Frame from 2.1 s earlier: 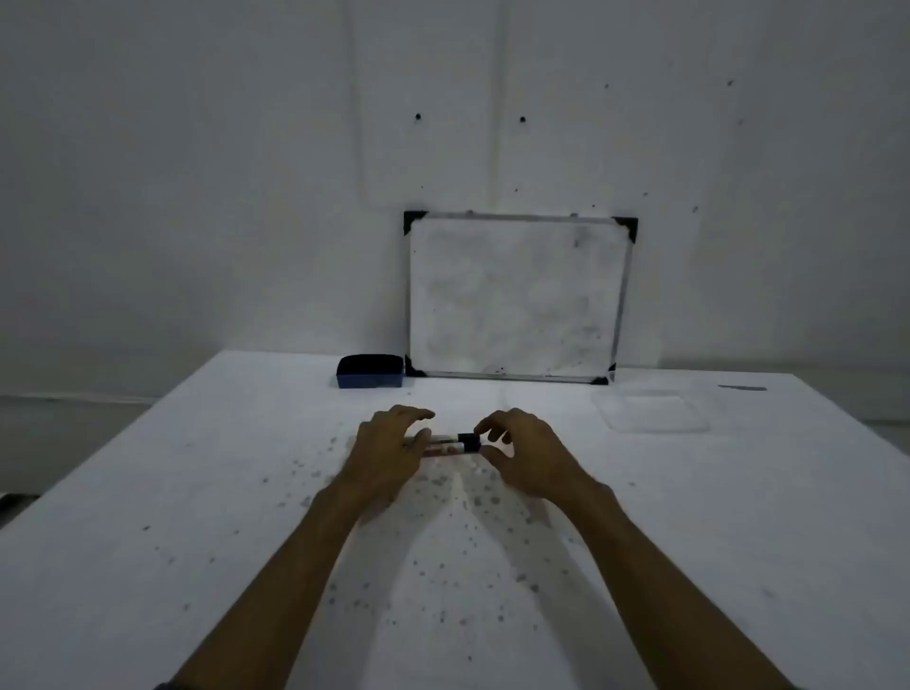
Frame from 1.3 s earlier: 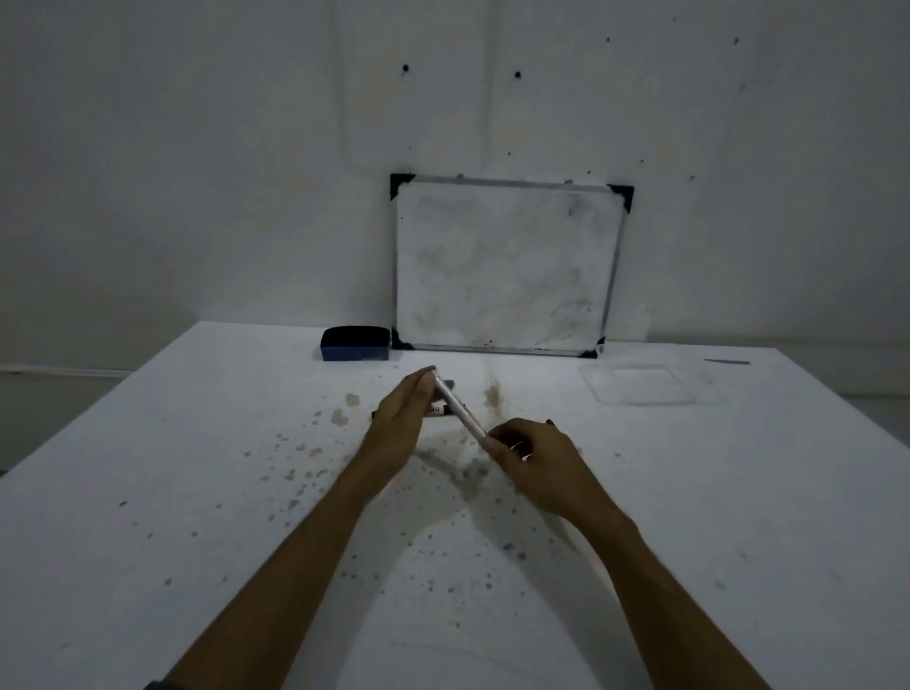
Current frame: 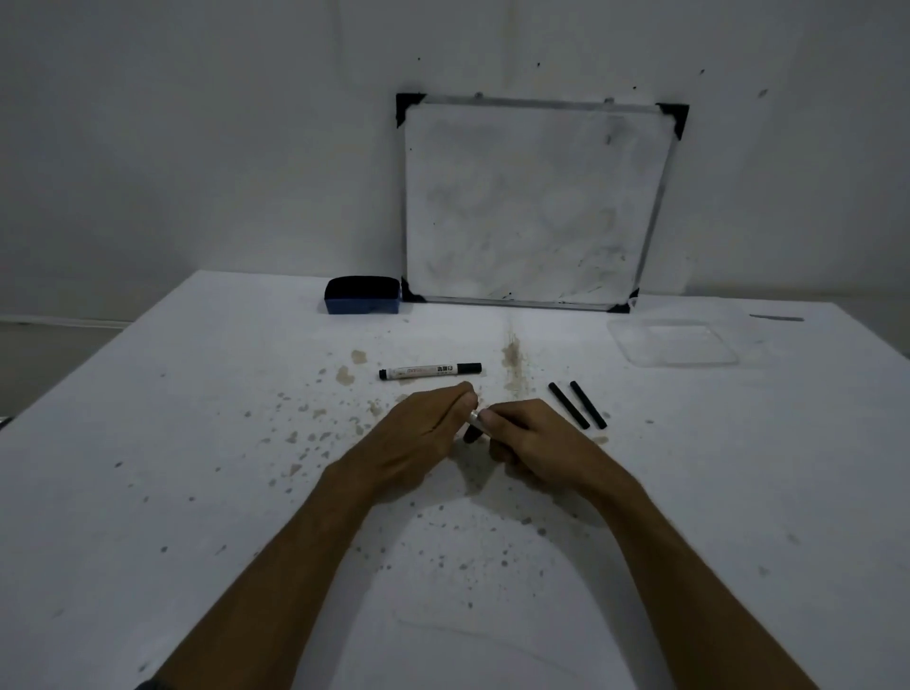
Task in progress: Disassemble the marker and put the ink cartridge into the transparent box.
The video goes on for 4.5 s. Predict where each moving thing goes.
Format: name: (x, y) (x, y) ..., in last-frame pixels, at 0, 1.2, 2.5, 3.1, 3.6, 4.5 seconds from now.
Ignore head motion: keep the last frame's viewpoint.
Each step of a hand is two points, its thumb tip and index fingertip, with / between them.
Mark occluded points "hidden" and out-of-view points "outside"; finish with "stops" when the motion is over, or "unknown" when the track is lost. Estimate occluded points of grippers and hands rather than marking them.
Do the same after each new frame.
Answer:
white marker with red label: (476, 421) (482, 370) (565, 355) (502, 415) (522, 434) hidden
black ink cartridge: hidden hidden (449, 400) (431, 383) (529, 364) (680, 338)
left hand: (470, 391)/(458, 427) (443, 361)/(456, 368) (457, 381)/(475, 384) (446, 381)/(452, 367) (537, 366)/(541, 357) (693, 336)/(691, 325)
right hand: (478, 406)/(473, 438) (522, 365)/(520, 363) (558, 349)/(556, 351) (497, 415)/(512, 407) (603, 378)/(605, 387) (711, 379)/(716, 379)

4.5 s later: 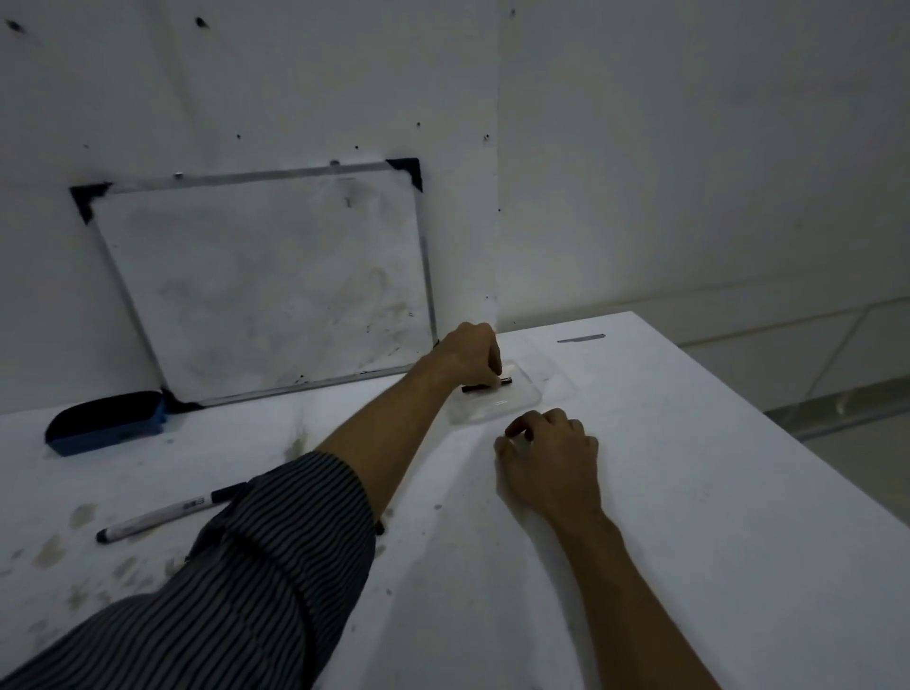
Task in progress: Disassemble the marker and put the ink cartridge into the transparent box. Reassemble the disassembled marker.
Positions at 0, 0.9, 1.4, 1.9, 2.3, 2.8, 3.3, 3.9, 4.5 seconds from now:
white marker with red label: hidden (240, 598) (168, 539) (186, 520) (193, 564) (145, 552) (101, 579) (91, 574) (144, 570)
black ink cartridge: hidden (320, 516) (266, 487) (248, 511) (256, 523) (257, 514) (184, 526) hidden hidden
left hand: (494, 383)/(493, 370) (251, 589)/(281, 559) (188, 505)/(196, 482) (178, 502)/(168, 477) (227, 553)/(234, 526) (196, 532)/(200, 505) (153, 547)/(171, 521) (140, 537)/(170, 504) (190, 546)/(210, 505)
right hand: (501, 434)/(513, 429) (325, 513)/(351, 502) (293, 493)/(295, 479) (250, 525)/(266, 498) (257, 526)/(271, 504) (292, 515)/(288, 503) (213, 519)/(214, 498) (231, 506)/(227, 486) (253, 487)/(256, 479)

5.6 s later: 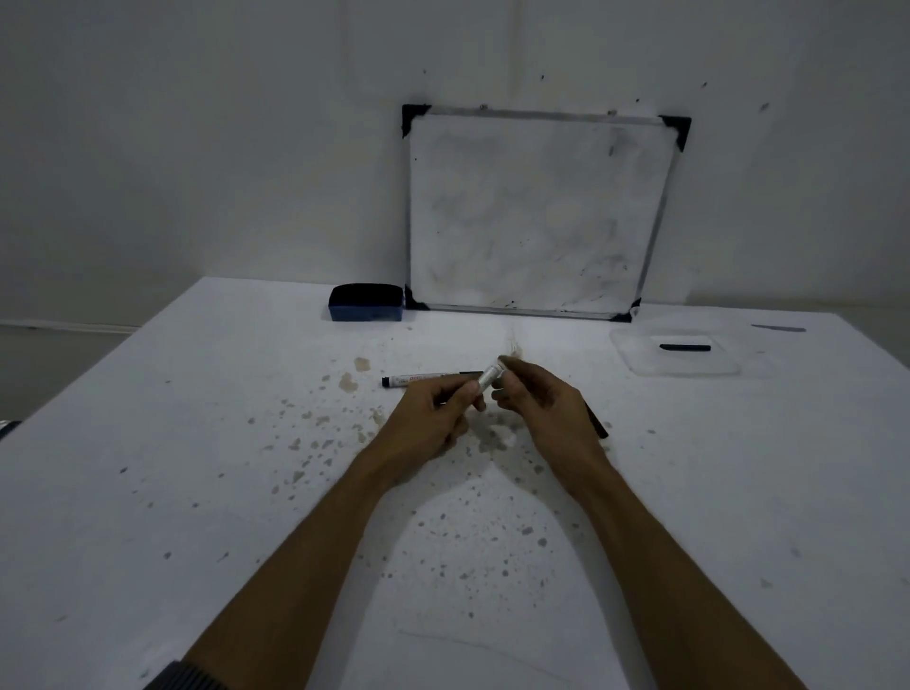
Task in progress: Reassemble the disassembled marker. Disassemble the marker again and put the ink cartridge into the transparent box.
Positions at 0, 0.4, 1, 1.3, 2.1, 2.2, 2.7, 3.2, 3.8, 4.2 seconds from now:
white marker with red label: (476, 387) (492, 360) (500, 324) (498, 317) (507, 325) stops
white marker with black label: (427, 378) (427, 378) (427, 378) (427, 378) (439, 376) (443, 373) (464, 396) (498, 413) (486, 428) (474, 439)
small black marker end plug: (385, 381) (385, 381) hidden hidden (401, 351) (411, 334) (490, 378) hidden hidden hidden
left hand: (475, 382)/(491, 391) (482, 348)/(493, 341) (484, 390)/(457, 357) (486, 391)/(458, 358) (403, 359)/(373, 337) (403, 351)/(391, 340) (479, 383)/(486, 366) (500, 411)/(507, 402) (496, 415)/(502, 405) (495, 423)/(503, 416)
right hand: (509, 375)/(505, 358) (490, 374)/(514, 350) (502, 326)/(506, 320) (503, 324)/(510, 310) (466, 383)/(467, 383) (475, 386)/(471, 386) (523, 367)/(507, 407) (520, 376)/(517, 430) (521, 380)/(519, 435) (512, 386)/(516, 447)

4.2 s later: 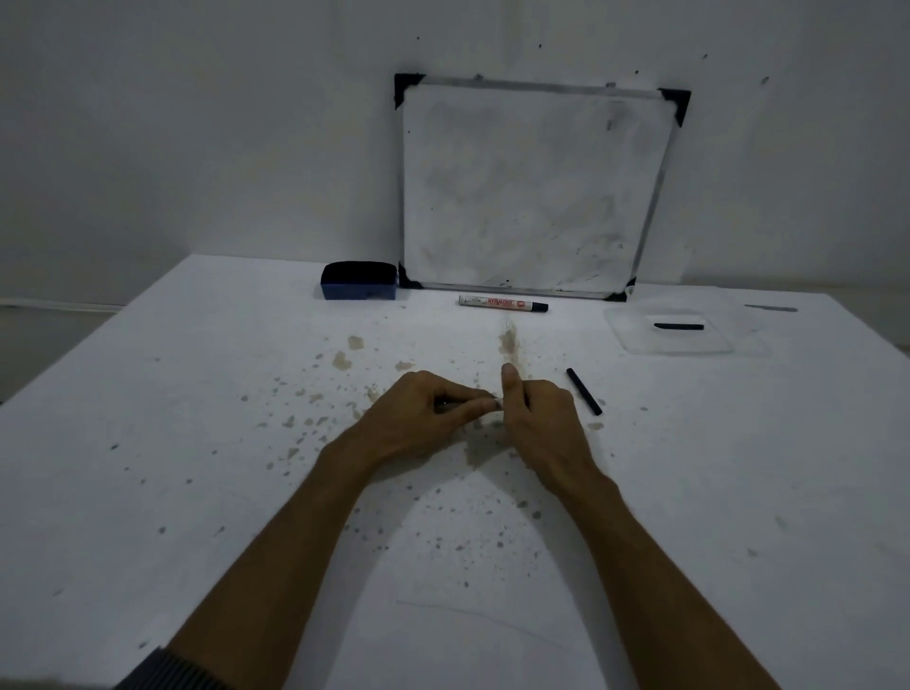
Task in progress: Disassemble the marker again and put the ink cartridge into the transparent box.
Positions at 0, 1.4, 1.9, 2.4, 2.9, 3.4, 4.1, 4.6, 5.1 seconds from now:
white marker with black label: (475, 405) (437, 363) (512, 353) (496, 357) (504, 355) (551, 361) (542, 406) stops
black ink cartridge: hidden hidden hidden (439, 397) (439, 390) (439, 366) (516, 361) (696, 290) (684, 320)
left hand: (491, 400)/(499, 393) (421, 331)/(442, 340) (463, 342)/(489, 362) (434, 356)/(478, 365) (453, 354)/(491, 369) (443, 364)/(459, 357) (517, 359)/(533, 350) (704, 285)/(695, 286) (680, 319)/(673, 317)
right hand: (508, 363)/(512, 423) (481, 377)/(492, 358) (524, 346)/(504, 350) (498, 353)/(496, 339) (504, 349)/(499, 345) (545, 357)/(552, 350) (583, 369)/(591, 370) (716, 369)/(726, 372) (714, 365)/(720, 368)

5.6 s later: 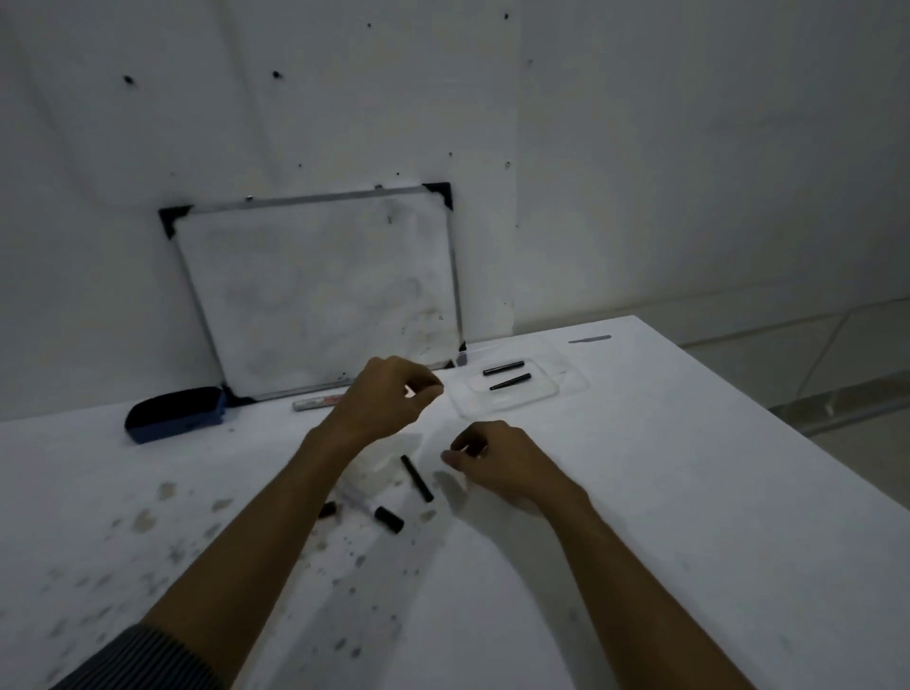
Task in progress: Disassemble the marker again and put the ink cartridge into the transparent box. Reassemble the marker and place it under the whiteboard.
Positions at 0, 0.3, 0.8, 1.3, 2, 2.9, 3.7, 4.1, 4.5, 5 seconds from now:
white marker with black label: (370, 506) (370, 506) (363, 505) (318, 481) (248, 527) (243, 522) (266, 517) (263, 522) (250, 519) (275, 496)
black ink cartridge: (417, 478) (408, 473) (402, 467) (370, 450) (319, 457) hidden hidden hidden hidden hidden
small black marker end plug: (327, 509) (327, 509) (327, 509) (327, 509) (327, 509) (327, 499) (317, 474) (307, 476) (284, 455) (242, 453)
left hand: (438, 386)/(438, 386) (338, 471)/(341, 463) (349, 473)/(327, 482) (309, 431)/(329, 442) (269, 483)/(286, 497) (253, 472)/(279, 493) (280, 494)/(295, 487) (269, 490)/(290, 502) (265, 476)/(290, 478) (250, 466)/(282, 456)
right hand: (440, 454)/(455, 451) (413, 479)/(424, 485) (404, 473)/(410, 475) (385, 447)/(382, 444) (331, 442)/(336, 434) (320, 508)/(316, 495) (316, 470)/(314, 459) (308, 478)/(304, 464) (298, 467)/(304, 441) (270, 487)/(280, 476)

